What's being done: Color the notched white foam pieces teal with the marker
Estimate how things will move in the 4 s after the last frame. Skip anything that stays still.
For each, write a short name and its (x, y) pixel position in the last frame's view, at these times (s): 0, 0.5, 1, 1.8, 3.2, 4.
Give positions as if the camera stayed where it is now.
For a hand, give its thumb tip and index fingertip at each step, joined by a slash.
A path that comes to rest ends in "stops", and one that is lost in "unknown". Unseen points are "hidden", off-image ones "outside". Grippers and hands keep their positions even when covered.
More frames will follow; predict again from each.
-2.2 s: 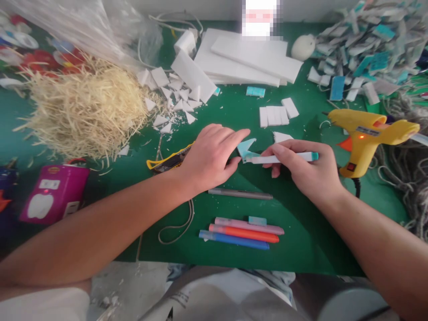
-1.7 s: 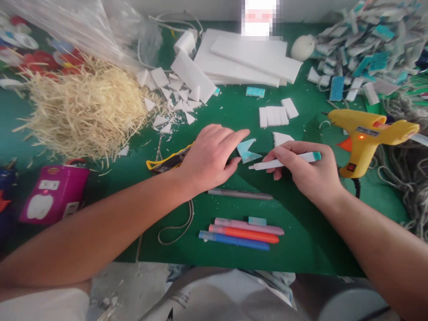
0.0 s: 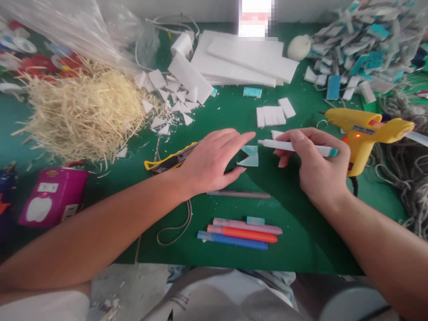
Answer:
white marker with teal end: (298, 147) (289, 150) stops
right hand: (281, 128)/(280, 144) (275, 134)/(273, 148) (271, 138)/(269, 148) (278, 139)/(273, 154) (274, 139)/(274, 155) (272, 136)/(272, 153)

